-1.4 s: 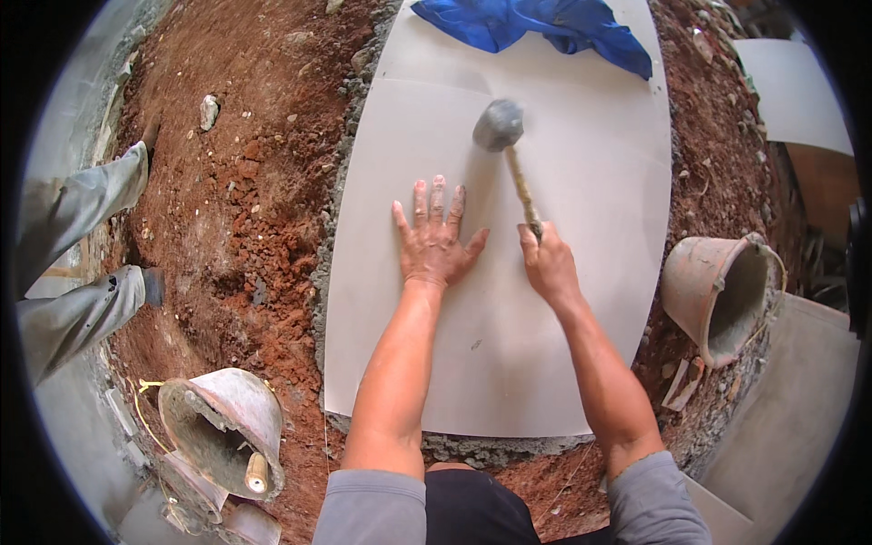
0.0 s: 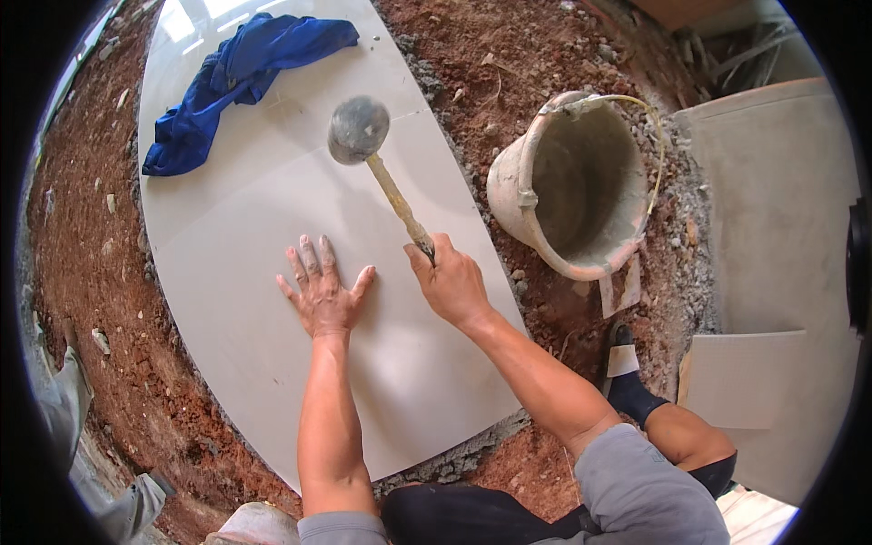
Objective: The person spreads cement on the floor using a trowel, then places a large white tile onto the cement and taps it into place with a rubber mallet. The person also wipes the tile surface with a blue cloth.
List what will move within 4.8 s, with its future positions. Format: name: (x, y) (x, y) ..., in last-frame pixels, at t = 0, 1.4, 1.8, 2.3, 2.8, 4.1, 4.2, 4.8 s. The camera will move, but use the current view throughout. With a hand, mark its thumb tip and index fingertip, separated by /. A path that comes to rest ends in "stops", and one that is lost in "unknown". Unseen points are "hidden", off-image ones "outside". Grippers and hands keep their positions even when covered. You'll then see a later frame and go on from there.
rubber mallet with wooden handle: (377, 169) (373, 185) (366, 190) (298, 227) (283, 221) (453, 338) (455, 338) (475, 335)
left hand: (370, 269)/(320, 240) (368, 274)/(318, 243) (374, 269)/(318, 237) (302, 256)/(262, 263) (307, 257)/(266, 263) (278, 245)/(239, 250) (274, 243)/(235, 248) (388, 423)/(351, 379)
right hand: (410, 253)/(429, 253) (406, 260)/(428, 264) (407, 246)/(427, 247) (359, 256)/(372, 244) (344, 256)/(365, 249) (472, 389)/(486, 389) (471, 386)/(484, 386) (482, 359)/(498, 354)

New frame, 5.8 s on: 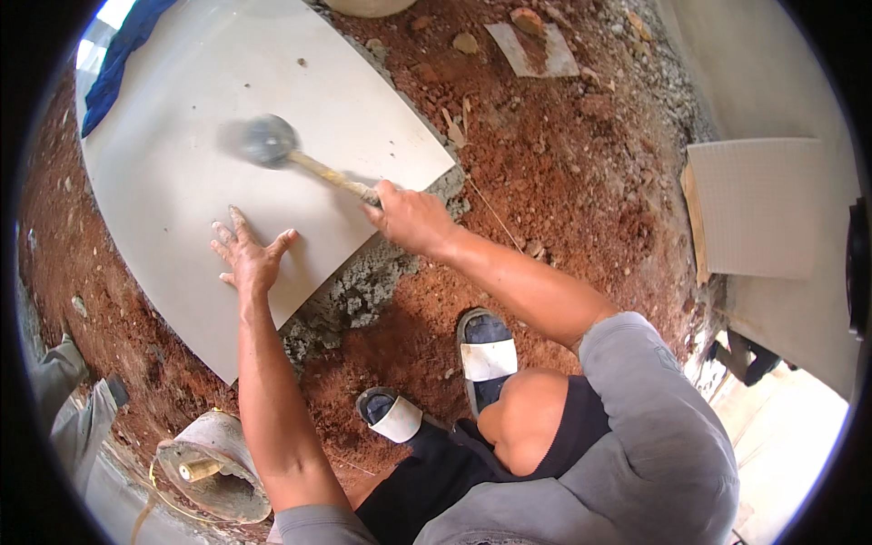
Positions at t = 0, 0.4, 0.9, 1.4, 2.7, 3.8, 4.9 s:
rubber mallet with wooden handle: (302, 161) (278, 129) (292, 133) stops
steel trowel with wooden handle: (207, 469) (207, 469) (207, 469) (220, 483) (258, 382) (498, 176) (528, 209)
left hand: (295, 238)/(234, 210) (304, 239)/(242, 210) (347, 409)/(321, 384) (354, 458)/(351, 450) (315, 448)/(313, 438) (290, 456)/(288, 445) (281, 437)/(278, 426)
right hand: (360, 206)/(383, 205) (337, 152)/(354, 141) (177, 372)/(142, 344) (213, 472)/(199, 466) (308, 372)/(290, 359) (560, 204)/(554, 186) (575, 243)/(572, 222)

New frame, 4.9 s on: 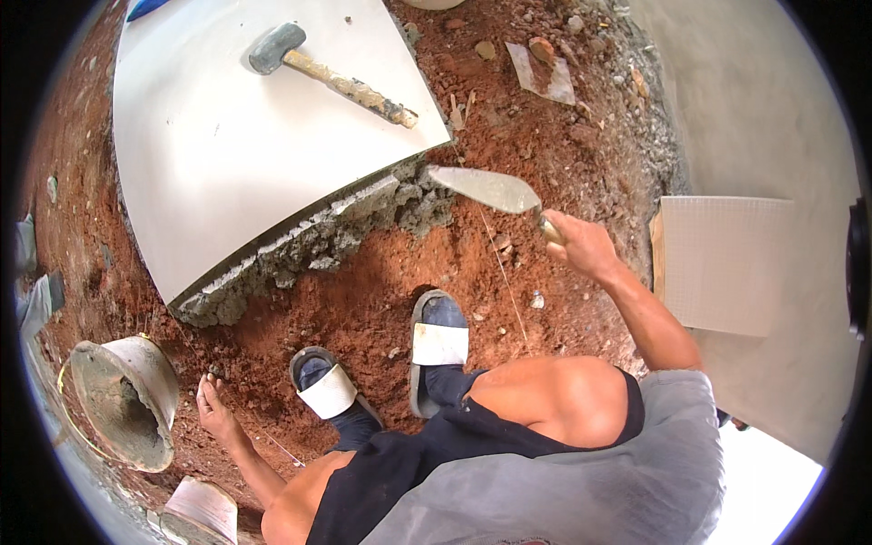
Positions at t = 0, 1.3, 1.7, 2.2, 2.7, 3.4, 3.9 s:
rubber mallet with wooden handle: (320, 74) (310, 68) (332, 116) (328, 101) (361, 91) (383, 97) (371, 114)
steel trowel with wooden handle: (507, 198) (535, 157) stops
left hand: (202, 385)/(202, 375) (282, 179)/(232, 144) (282, 181)/(230, 146) (283, 174)/(232, 139) (293, 167)/(238, 135) unknown
right hand: (544, 242)/(544, 222) (342, 97)/(354, 83) (359, 170)/(366, 160) (368, 167)/(381, 167) (382, 156)/(402, 161) (393, 157)/(412, 167) (393, 172)/(414, 176)

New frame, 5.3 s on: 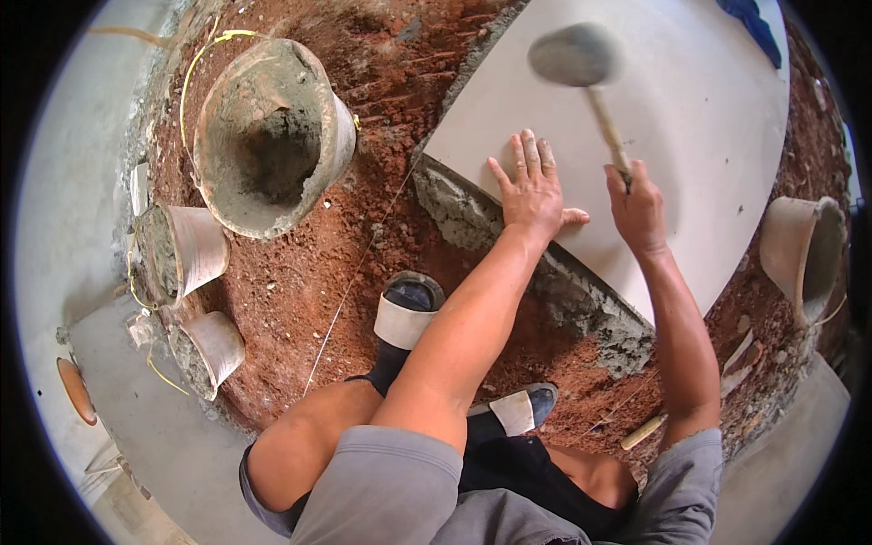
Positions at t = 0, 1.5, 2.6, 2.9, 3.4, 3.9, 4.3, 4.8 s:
rubber mallet with wooden handle: (597, 104) (680, 262) (731, 250) (735, 212) (739, 84) (684, 31) (726, 51) (706, 37)
right hand: (606, 164)/(621, 168) (650, 324)/(648, 330) (703, 274)/(712, 270) (712, 238)/(713, 242) (725, 142)/(726, 151) (691, 78)/(698, 93) (718, 97)/(719, 117) (710, 91)/(712, 109)

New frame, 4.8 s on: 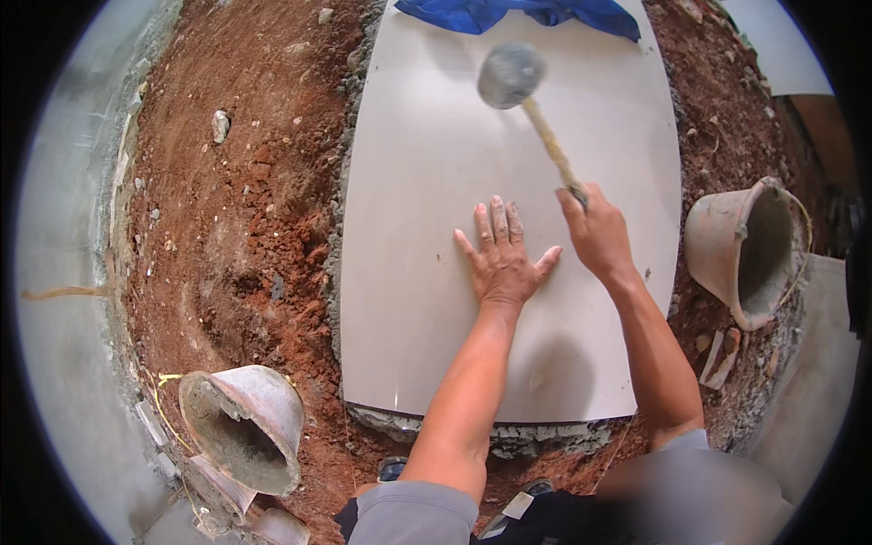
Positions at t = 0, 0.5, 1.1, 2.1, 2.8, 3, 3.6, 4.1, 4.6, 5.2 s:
rubber mallet with wooden handle: (533, 114) (651, 228) (716, 206) (567, 118) (645, 161) (688, 168) (578, 127) (531, 112) (528, 125) (624, 398)
right hand: (560, 194)/(573, 203) (651, 284)/(656, 289) (668, 261)/(667, 263) (578, 191)/(595, 203) (646, 204)/(647, 223) (660, 215)/(659, 232) (590, 201)/(602, 217) (555, 185)/(570, 196) (562, 168)/(569, 181) (606, 446)/(606, 444)

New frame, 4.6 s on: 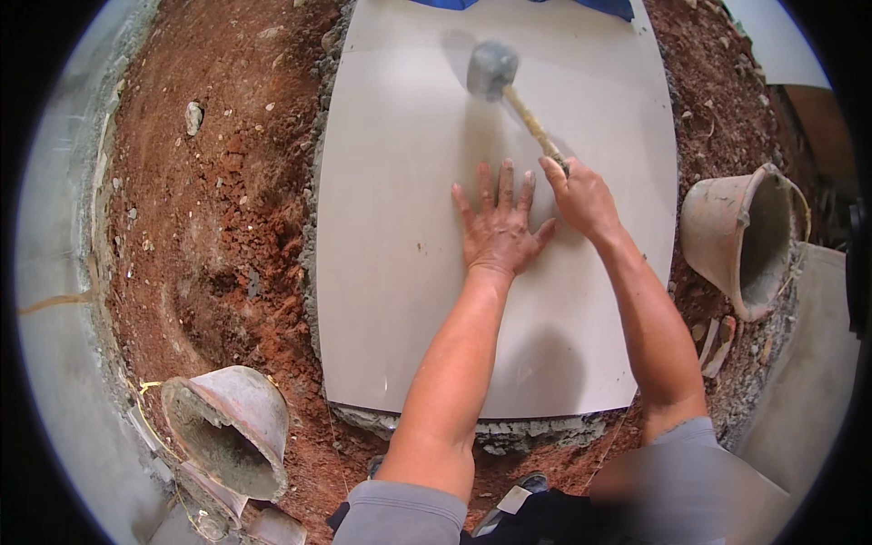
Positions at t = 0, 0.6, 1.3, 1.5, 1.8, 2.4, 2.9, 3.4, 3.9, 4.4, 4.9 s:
rubber mallet with wooden handle: (515, 102) (619, 390) (594, 360) (590, 361) (652, 345) (643, 268) (647, 219) (634, 197) (652, 159) (612, 193) (670, 172)
right hand: (552, 148)/(560, 163) (602, 439)/(601, 437) (582, 414)/(590, 409) (582, 414)/(589, 411) (621, 405)/(628, 394) (614, 332)/(617, 333) (624, 312)/(628, 314) (613, 272)/(611, 278) (617, 256)/(619, 260) (624, 246)/(628, 257) (630, 239)/(626, 248)

